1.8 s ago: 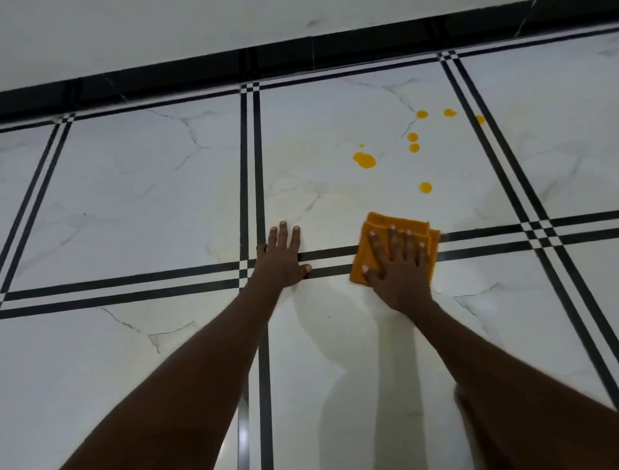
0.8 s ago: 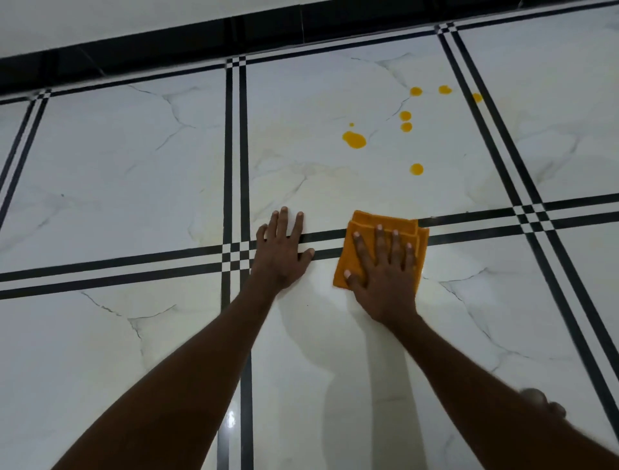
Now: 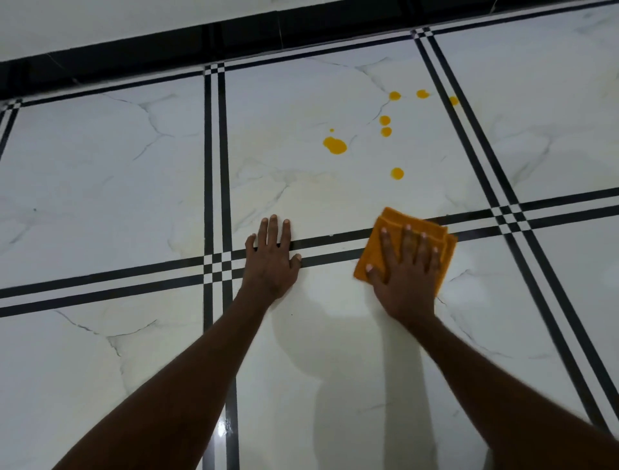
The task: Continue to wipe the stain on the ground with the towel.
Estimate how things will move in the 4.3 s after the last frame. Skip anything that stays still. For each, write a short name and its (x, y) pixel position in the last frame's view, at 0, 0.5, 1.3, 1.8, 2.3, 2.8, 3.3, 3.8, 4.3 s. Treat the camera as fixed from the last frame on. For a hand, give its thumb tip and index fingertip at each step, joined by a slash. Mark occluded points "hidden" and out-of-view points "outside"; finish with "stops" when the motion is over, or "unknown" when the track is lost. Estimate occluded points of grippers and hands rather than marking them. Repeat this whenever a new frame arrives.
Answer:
orange towel: (405, 252) (392, 241) (372, 215) (374, 174) (372, 171) (382, 170) (391, 168) (361, 148) (403, 147)
left hand: (299, 253)/(285, 219) (309, 251)/(294, 215) (300, 257)/(297, 215) (300, 236)/(296, 215) (302, 181)/(288, 167) (308, 187)/(295, 156) (298, 190)/(292, 156) (290, 197)/(272, 164) (295, 199)/(282, 161)
right hand: (372, 264)/(395, 231) (356, 253)/(375, 219) (351, 171)/(359, 186) (432, 156)/(440, 160) (366, 171)/(363, 156) (366, 174)/(373, 145) (372, 174)/(387, 144) (341, 149)/(355, 124) (383, 143)/(398, 120)

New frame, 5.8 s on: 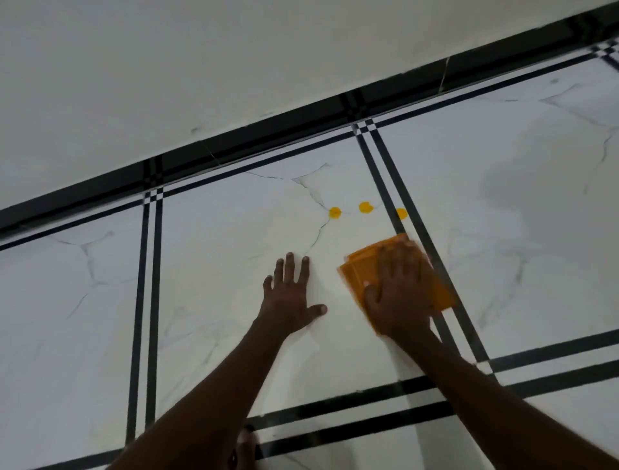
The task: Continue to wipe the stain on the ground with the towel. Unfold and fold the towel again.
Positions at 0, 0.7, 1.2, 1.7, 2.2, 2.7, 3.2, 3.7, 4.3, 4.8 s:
orange towel: (397, 283) (351, 244) (328, 241) (304, 243) (309, 245) (361, 246) (338, 289) (312, 279) hidden hidden
left hand: (326, 304)/(303, 255) (307, 303)/(272, 249) (301, 303)/(264, 250) (270, 300)/(240, 255) (266, 304)/(235, 259) (278, 306)/(248, 269) (270, 314)/(243, 273) (261, 289)/(252, 277) unknown
right hand: (369, 279)/(389, 245) (326, 244)/(338, 212) (306, 241)/(317, 209) (282, 244)/(289, 213) (285, 246)/(296, 214) (331, 242)/(349, 214) (347, 261)/(363, 244) (305, 255)/(312, 256) unknown

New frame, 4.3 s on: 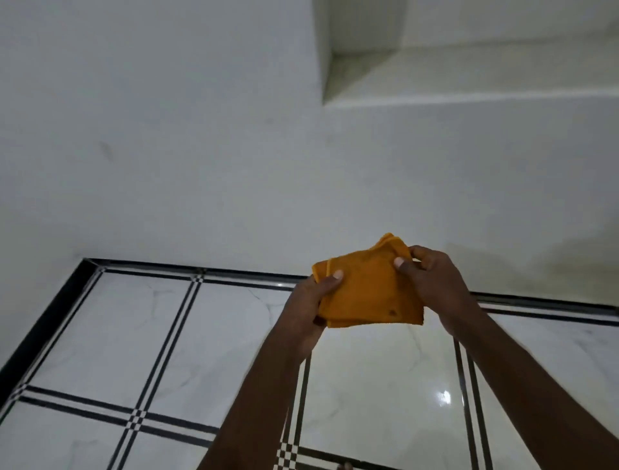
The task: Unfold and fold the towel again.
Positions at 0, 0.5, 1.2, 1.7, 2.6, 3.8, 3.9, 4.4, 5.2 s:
orange towel: (369, 286) (423, 51) hidden hidden hidden hidden hidden hidden hidden
left hand: (345, 272)/(340, 265) outside unknown
right hand: (395, 253)/(395, 251) outside/(426, 45) unknown

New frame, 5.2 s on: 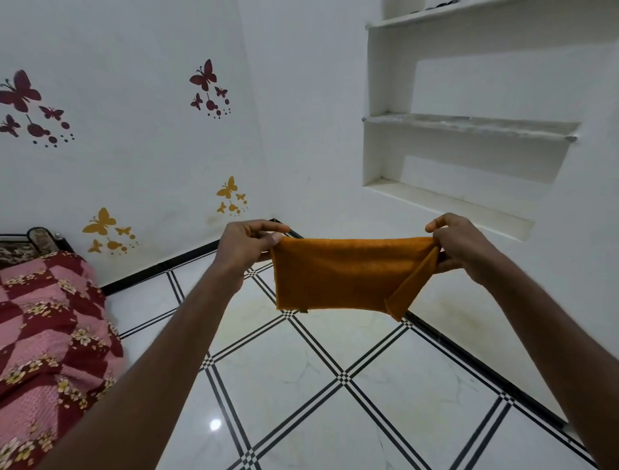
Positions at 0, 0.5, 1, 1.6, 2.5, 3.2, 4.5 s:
orange towel: (350, 275) (346, 272) (351, 266) (370, 245) (284, 315) (290, 244) (603, 393)
left hand: (278, 236)/(285, 229) (289, 236)/(289, 227) (283, 234)/(282, 230) (280, 201)/(287, 215) (302, 262)/(303, 264) (264, 164)/(269, 175) (595, 309)/(596, 324)
right hand: (440, 236)/(427, 232) (428, 249)/(418, 245) (412, 249)/(408, 241) (439, 194)/(443, 209) (358, 292)/(360, 288) (325, 277)/(327, 274) outside/(605, 379)

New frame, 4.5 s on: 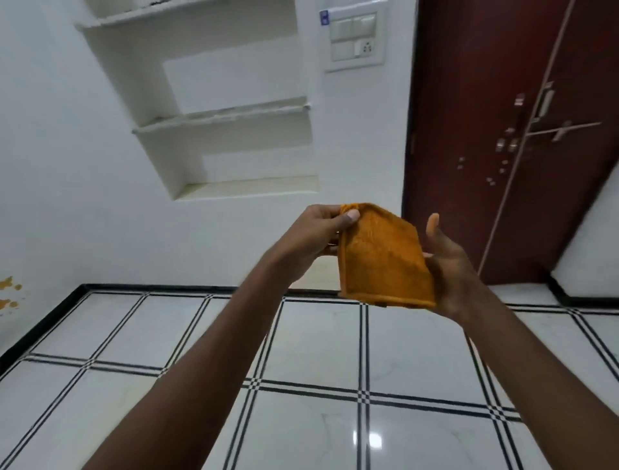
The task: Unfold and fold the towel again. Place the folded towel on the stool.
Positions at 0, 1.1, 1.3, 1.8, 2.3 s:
orange towel: (383, 259) outside outside outside outside
left hand: (355, 211)/(361, 220) outside outside outside outside
right hand: (418, 219)/(383, 251) outside outside outside outside

